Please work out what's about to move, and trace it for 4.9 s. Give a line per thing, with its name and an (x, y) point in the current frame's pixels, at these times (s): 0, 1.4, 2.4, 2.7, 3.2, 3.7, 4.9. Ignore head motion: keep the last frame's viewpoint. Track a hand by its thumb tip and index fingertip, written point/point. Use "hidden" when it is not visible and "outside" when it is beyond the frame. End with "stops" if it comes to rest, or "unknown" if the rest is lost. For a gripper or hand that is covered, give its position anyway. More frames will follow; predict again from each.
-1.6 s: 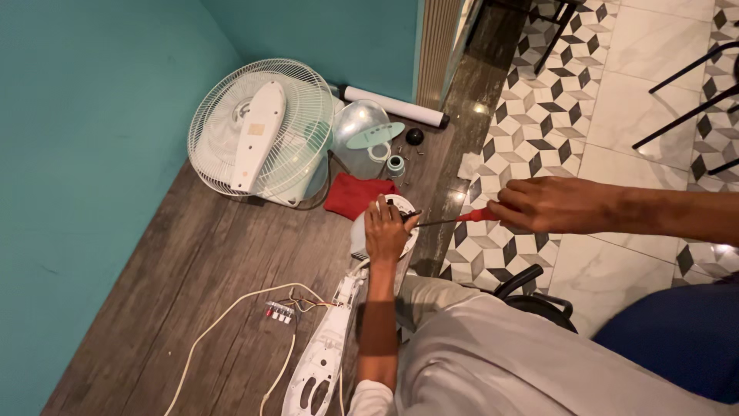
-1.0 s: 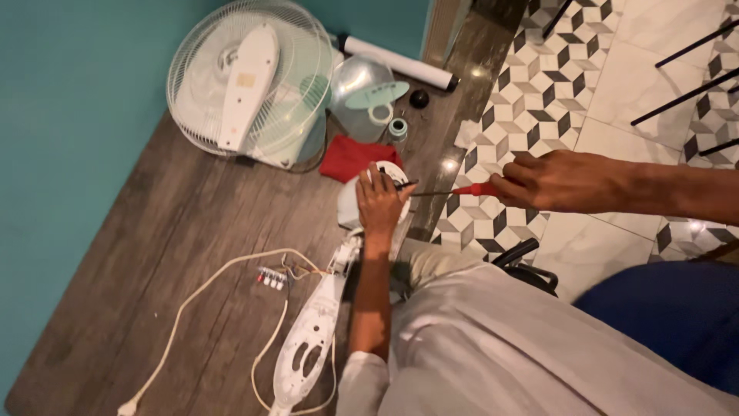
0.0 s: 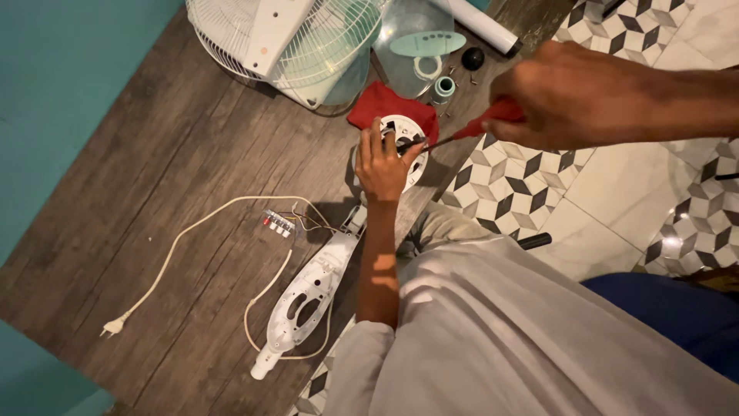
red-handled screwdriver: (471, 129) (534, 105) (423, 107) (424, 104) (424, 105) (478, 98) (461, 108)
white fan motor housing: (395, 150) (399, 174) (450, 176) (456, 180) (463, 175) (466, 169) (471, 166)
left hand: (422, 142)/(390, 135) (425, 165)/(366, 153) (419, 167)/(417, 166) (424, 169)/(422, 167) (430, 163)/(426, 161) (432, 157)/(426, 155) (435, 155)/(435, 151)
right hand: (502, 132)/(519, 117) (576, 75)/(589, 72) (436, 150)/(433, 133) (438, 155)/(441, 140) (442, 150)/(440, 138) (506, 124)/(506, 119) (471, 152)/(465, 135)

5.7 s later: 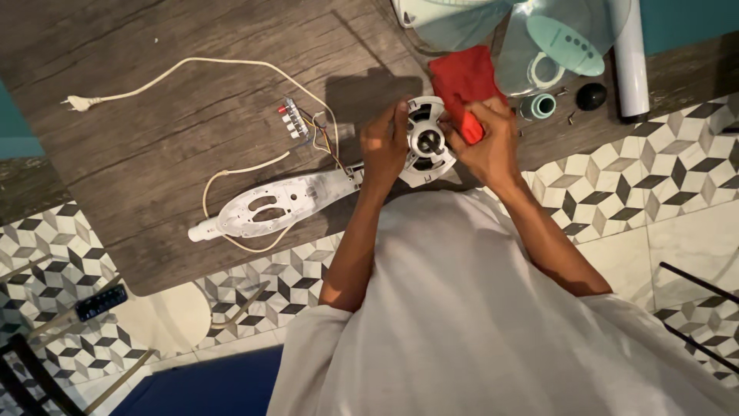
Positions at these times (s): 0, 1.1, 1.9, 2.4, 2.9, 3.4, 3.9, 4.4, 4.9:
red-handled screwdriver: (447, 92) (434, 67) (429, 61) (441, 57) (454, 60) (408, 82) (412, 70) (429, 37) (523, 38)
white fan motor housing: (426, 141) (430, 139) (429, 142) (432, 139) (429, 134) (421, 133) (425, 131) (424, 129) (422, 116)
left hand: (404, 104)/(411, 99) (406, 105)/(414, 101) (406, 107)/(410, 102) (409, 105)/(413, 98) (403, 99)/(408, 98) (396, 118)/(391, 105) (398, 107)/(402, 101) (397, 121)/(390, 103) (403, 83)/(399, 79)
right hand: (445, 128)/(454, 116) (447, 119)/(462, 108) (443, 121)/(463, 90) (450, 129)/(463, 99) (444, 118)/(455, 94) (442, 113)/(447, 97) (440, 108)/(448, 98) (438, 106)/(451, 85) (564, 84)/(577, 48)

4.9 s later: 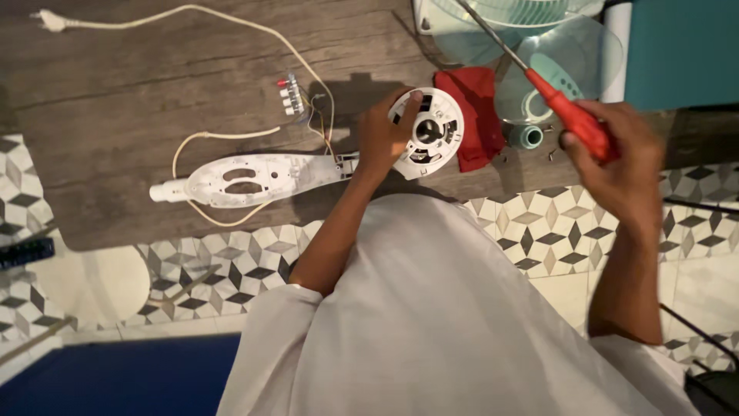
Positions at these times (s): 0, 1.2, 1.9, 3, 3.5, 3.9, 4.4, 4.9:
red-handled screwdriver: (538, 83) (591, 166) (560, 146) (557, 139) (572, 80) (564, 70) (552, 56) (523, 133)
white fan motor housing: (426, 132) (435, 135) (438, 127) (437, 118) (435, 111) (432, 105) (437, 110) (431, 119)
left hand: (418, 95)/(413, 91) (436, 96)/(429, 90) (434, 89)/(425, 80) (427, 83)/(427, 79) (416, 74)/(421, 70) (411, 71)/(412, 64) (423, 70)/(423, 60) (426, 79)/(431, 68)
right hand: (564, 133)/(582, 105) (641, 194)/(661, 180) (603, 188)/(601, 156) (604, 201)/(601, 148) (628, 101)/(654, 65) unknown

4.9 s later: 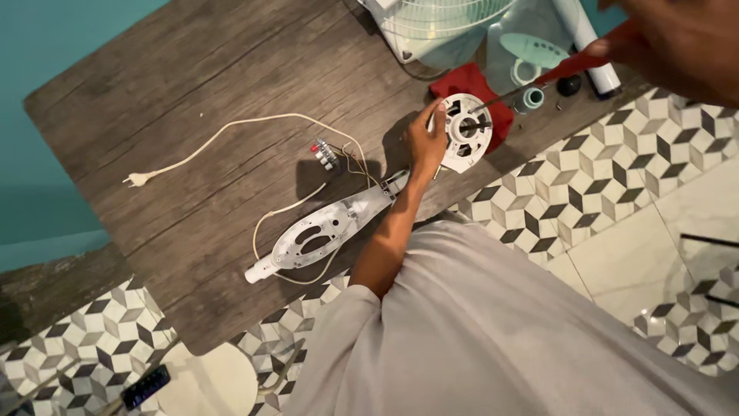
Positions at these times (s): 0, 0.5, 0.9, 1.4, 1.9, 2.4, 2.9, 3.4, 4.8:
red-handled screwdriver: (554, 73) (556, 80) (545, 73) (561, 92) (558, 83) (552, 86) (560, 96) (561, 112) (556, 122)
white fan motor housing: (462, 132) (460, 129) (463, 130) (461, 133) (463, 131) (466, 138) (466, 140) (462, 140) (449, 139)
right hand: (597, 64)/(600, 30) (605, 75)/(600, 44) (594, 67)/(591, 49) (610, 88)/(622, 64) (597, 85)/(592, 65) (603, 79)/(596, 65) (616, 95)/(619, 78) (610, 128)/(625, 84) (611, 145)/(606, 116)

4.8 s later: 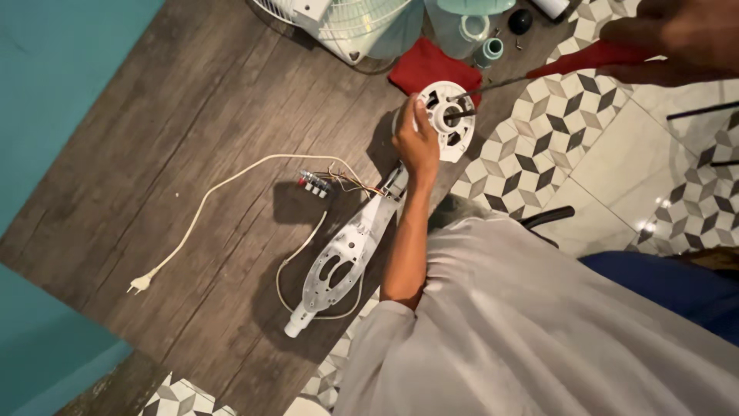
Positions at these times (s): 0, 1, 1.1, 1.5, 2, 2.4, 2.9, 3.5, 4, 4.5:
red-handled screwdriver: (548, 69) (530, 88) (534, 87) (516, 17) (438, 89) (458, 92) (460, 96) (473, 91) (467, 106) (512, 100)
white fan motor housing: (440, 121) (420, 123) (421, 123) (443, 129) (490, 138) (510, 139) (516, 144) (514, 134) (519, 121) (508, 142)
left hand: (419, 102)/(416, 93) (415, 105)/(411, 98) (412, 106)/(408, 99) (425, 113)/(415, 105) (460, 126)/(450, 123) (484, 135)/(474, 129) (483, 136)/(473, 127) (482, 108)/(481, 130) (488, 101)/(483, 108) (473, 123)/(463, 115)
right hand: (616, 76)/(601, 48) (571, 98)/(590, 75) (574, 93)/(594, 72) (565, 38)/(568, 31) (476, 105)/(474, 87) (496, 111)/(492, 96) (505, 110)/(499, 97) (516, 90)/(510, 90) (508, 90)/(500, 94) (496, 89)/(483, 109)

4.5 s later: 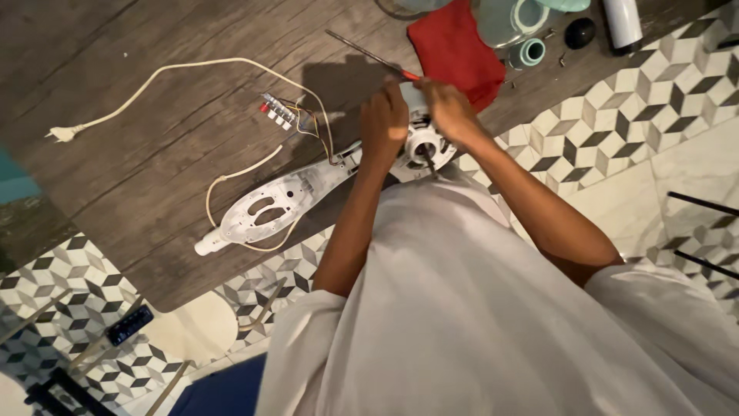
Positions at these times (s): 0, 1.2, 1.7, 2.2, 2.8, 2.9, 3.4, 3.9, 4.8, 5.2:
white fan motor housing: (420, 136) (442, 137) (473, 171) (472, 149) (483, 136) (485, 135) (488, 133) (490, 131) stops
left hand: (397, 98)/(392, 84) (371, 105)/(388, 127) (421, 132)/(427, 149) (440, 144)/(432, 140) (443, 130)/(441, 116) (446, 129)/(443, 115) (449, 126)/(444, 114) (455, 123)/(450, 113) (455, 120)/(453, 110) (456, 118)/(456, 112)
right hand: (428, 77)/(417, 84) (433, 82)/(435, 95) (517, 155)/(521, 135) (516, 106)/(485, 99) (502, 100)/(485, 102) (505, 99)/(486, 104) (511, 95)/(491, 103) (514, 93)/(491, 104) (517, 86)/(496, 96) (516, 88)/(496, 103)

